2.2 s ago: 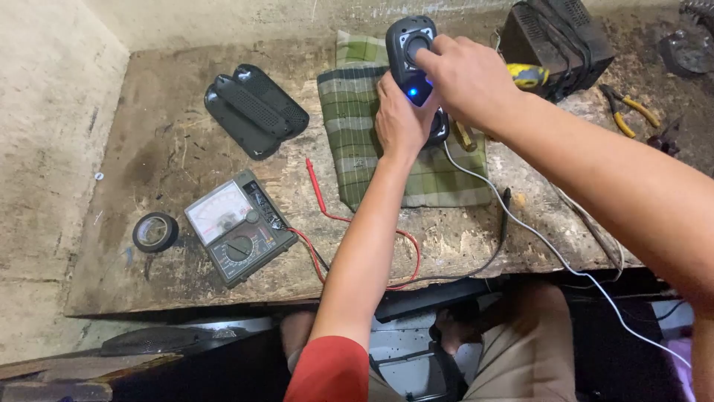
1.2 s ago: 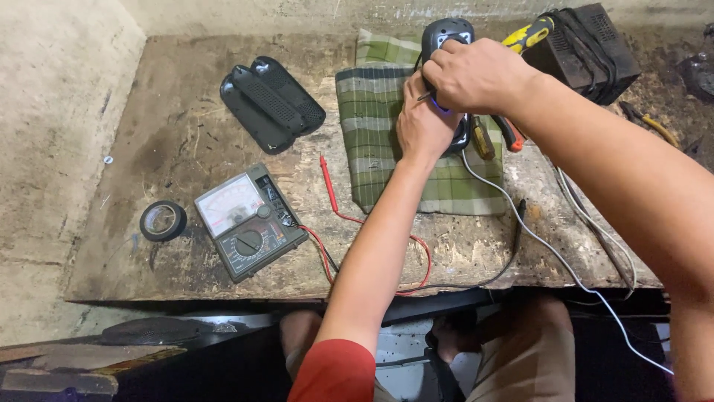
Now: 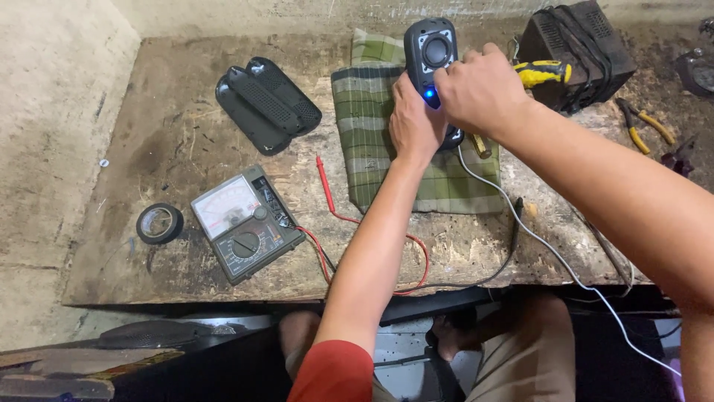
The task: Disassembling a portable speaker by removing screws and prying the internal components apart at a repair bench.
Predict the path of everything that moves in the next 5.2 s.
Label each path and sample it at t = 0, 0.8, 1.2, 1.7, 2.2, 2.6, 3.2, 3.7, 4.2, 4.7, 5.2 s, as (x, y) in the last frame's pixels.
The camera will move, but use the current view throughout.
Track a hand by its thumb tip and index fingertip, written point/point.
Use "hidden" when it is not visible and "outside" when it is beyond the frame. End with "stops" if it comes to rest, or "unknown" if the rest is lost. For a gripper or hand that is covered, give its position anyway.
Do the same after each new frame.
black portable speaker: (433, 82) (433, 79) (432, 78) (433, 81) (432, 81) (436, 78) (432, 79) (434, 77) (435, 78) (437, 78) (457, 66)
yellow and black screwdriver: (529, 74) (528, 70) (521, 63) (526, 59) (522, 71) (519, 55) (522, 47) (515, 57) (516, 61) (518, 54) hidden
left hand: (443, 94)/(408, 74) (445, 95)/(409, 74) (439, 90)/(409, 74) (445, 90)/(413, 77) (440, 90)/(409, 72) (443, 99)/(408, 71) (441, 95)/(410, 73) (445, 97)/(404, 71) (450, 99)/(403, 71) (450, 97)/(409, 69) (463, 113)/(428, 62)
right hand: (443, 92)/(455, 86) (439, 88)/(456, 84) (441, 82)/(450, 83) (441, 82)/(440, 79) (433, 84)/(443, 76) (431, 79)/(439, 72) (435, 81)/(444, 73) (428, 74)/(436, 74) (430, 75)/(436, 73) (427, 75)/(436, 76) (455, 79)/(464, 72)

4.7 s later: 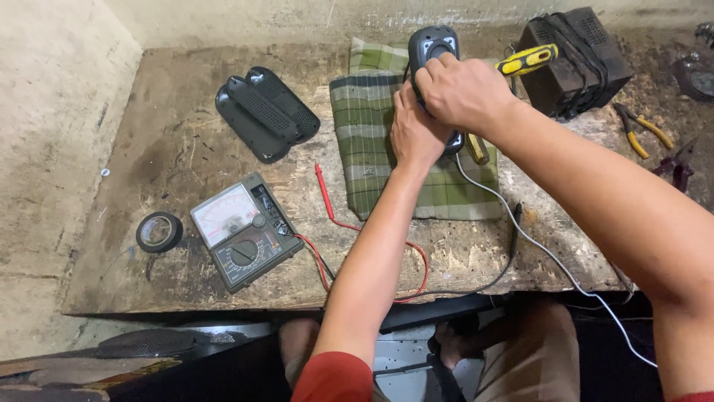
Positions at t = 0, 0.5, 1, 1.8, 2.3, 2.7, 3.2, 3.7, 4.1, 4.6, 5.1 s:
black portable speaker: (435, 87) (455, 76) (454, 73) (434, 76) (432, 64) (413, 75) (419, 71) (431, 66) (439, 70) (440, 71) (447, 74)
yellow and black screwdriver: (514, 64) hidden hidden hidden (316, 109) (261, 126) (477, 115) (480, 90) (486, 88) stops
left hand: (449, 106)/(407, 79) (461, 121)/(427, 72) (449, 120)/(449, 69) (435, 113)/(414, 73) (431, 88)/(406, 65) (401, 93)/(399, 78) (421, 86)/(401, 71) (459, 95)/(402, 65) (464, 97)/(410, 64) (461, 99)/(410, 63) (412, 77)/(422, 63)
right hand: (425, 85)/(434, 86) (453, 88)/(461, 81) (466, 88)/(470, 80) (476, 86)/(480, 72) (240, 133)/(236, 115) (209, 145)/(190, 139) (552, 26)/(515, 44) (465, 88)/(460, 94) (471, 80)/(468, 84) (467, 83)/(468, 82) (463, 84)/(468, 80)

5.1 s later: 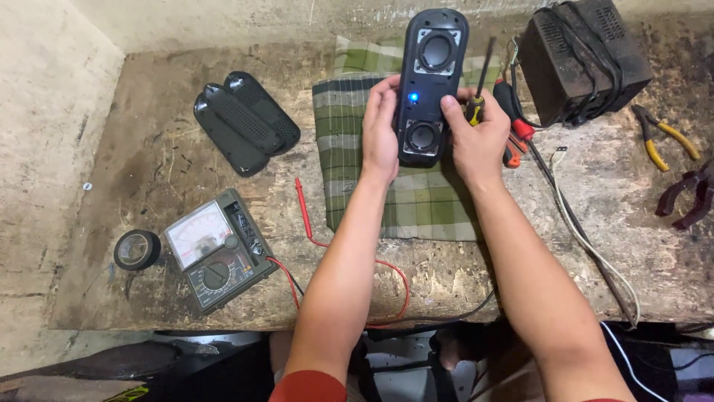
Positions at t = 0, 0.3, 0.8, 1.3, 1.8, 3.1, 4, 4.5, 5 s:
black portable speaker: (430, 88) (426, 91) (419, 91) (413, 94) (398, 104) (401, 110) (408, 103) (404, 105) (399, 104)
yellow and black screwdriver: (476, 105) (476, 104) (471, 106) (465, 107) (508, 107) (446, 150) hidden hidden hidden
left hand: (389, 93)/(402, 76) (403, 95)/(399, 79) (395, 95)/(393, 81) (359, 86)/(397, 83) (406, 99)/(393, 94) (423, 112)/(384, 98) (433, 102)/(385, 89) (429, 104)/(383, 95) (425, 103)/(379, 93)
right hand: (448, 99)/(454, 94) (454, 94)/(451, 103) (450, 96)/(443, 102) (445, 99)/(442, 98) (514, 129)/(511, 95) (455, 156)/(465, 156) (459, 142)/(475, 157) (439, 115)/(460, 140) (461, 144)/(453, 136)

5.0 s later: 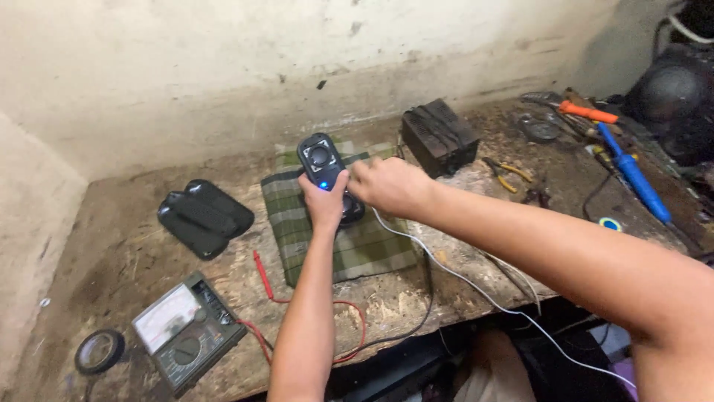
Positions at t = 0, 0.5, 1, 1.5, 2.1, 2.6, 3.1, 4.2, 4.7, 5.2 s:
yellow and black screwdriver: hidden hidden (391, 168) (386, 172) (383, 161) (389, 168) (410, 167) (402, 155) (412, 160) (398, 151)
right hand: (367, 188)/(362, 185) (347, 191)/(348, 182) (349, 188)/(353, 183) (346, 189)/(356, 186) (341, 187)/(351, 189) (351, 191)/(357, 187) (354, 184)/(362, 189) (358, 187)/(369, 190) (361, 180)/(367, 184) (350, 188)/(357, 178)

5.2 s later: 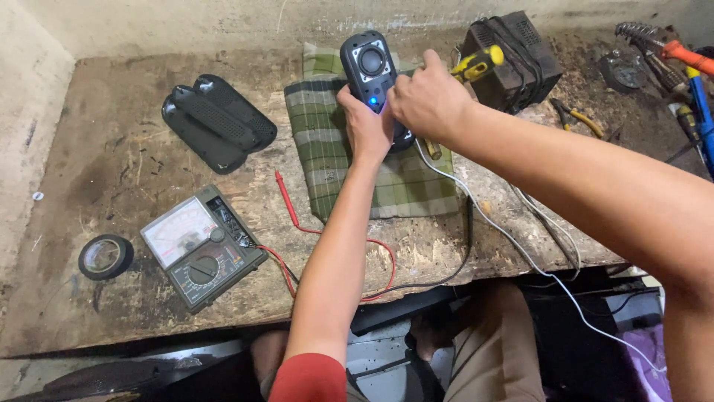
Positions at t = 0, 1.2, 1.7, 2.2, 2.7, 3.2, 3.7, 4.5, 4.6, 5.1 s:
black portable speaker: (375, 89) (378, 91) (376, 91) (377, 92) (374, 94) (371, 95) (372, 94) (366, 89) (367, 94) (347, 116)
yellow and black screwdriver: (470, 68) (484, 75) (481, 73) (479, 66) (493, 82) (401, 101) (469, 89) (466, 83) (413, 80) (228, 147)
left hand: (394, 94)/(354, 90) (397, 88)/(356, 89) (394, 89)/(353, 88) (393, 89)/(353, 88) (390, 88)/(351, 91) (388, 88)/(348, 92) (385, 85)/(349, 90) (379, 90)/(347, 91) (375, 93)/(354, 82) (337, 102)/(343, 106)
right hand: (398, 109)/(407, 98) (404, 102)/(416, 96) (414, 101)/(422, 106) (413, 101)/(424, 107) (416, 90)/(422, 89) (402, 102)/(410, 102) (409, 108)/(409, 96) (386, 93)/(390, 79) (329, 100)/(332, 85) (180, 179)/(176, 173)

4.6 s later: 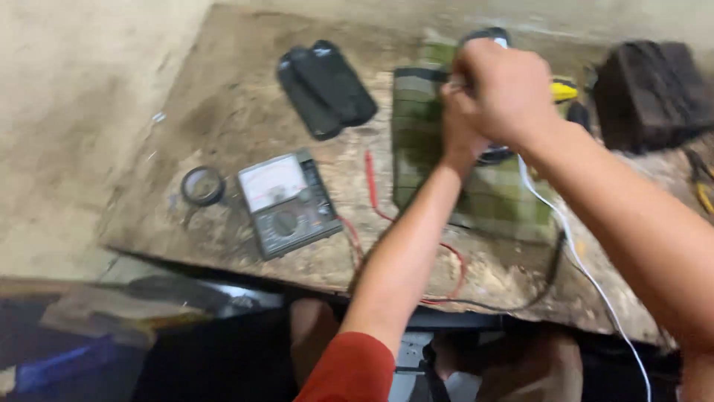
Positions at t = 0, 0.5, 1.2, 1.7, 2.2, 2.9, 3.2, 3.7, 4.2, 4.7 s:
black portable speaker: (486, 95) (468, 112) (494, 104) (499, 106) (474, 92) (481, 73) (485, 68) (491, 76) (485, 80) (484, 79)
yellow and black screwdriver: (558, 90) (331, 115) (554, 100) (581, 93) (557, 129) (576, 85) (588, 72) (594, 63) (619, 69) (605, 94)
left hand: (498, 95)/(477, 79) (472, 95)/(461, 101) (497, 72)/(491, 82) (504, 73)/(510, 90) (457, 63)/(499, 81) (478, 70)/(466, 57) (492, 69)/(469, 43) (503, 80)/(465, 48) (496, 82)/(458, 54) (503, 77)/(478, 71)
right hand: (455, 91)/(463, 77) (280, 133)/(278, 127) (532, 98)/(537, 94) (572, 83)/(569, 83) (545, 98)/(544, 93) (560, 92)/(584, 76) (581, 68)/(607, 39) (586, 69)/(607, 62) (618, 65)/(679, 61) (609, 89)/(660, 65)

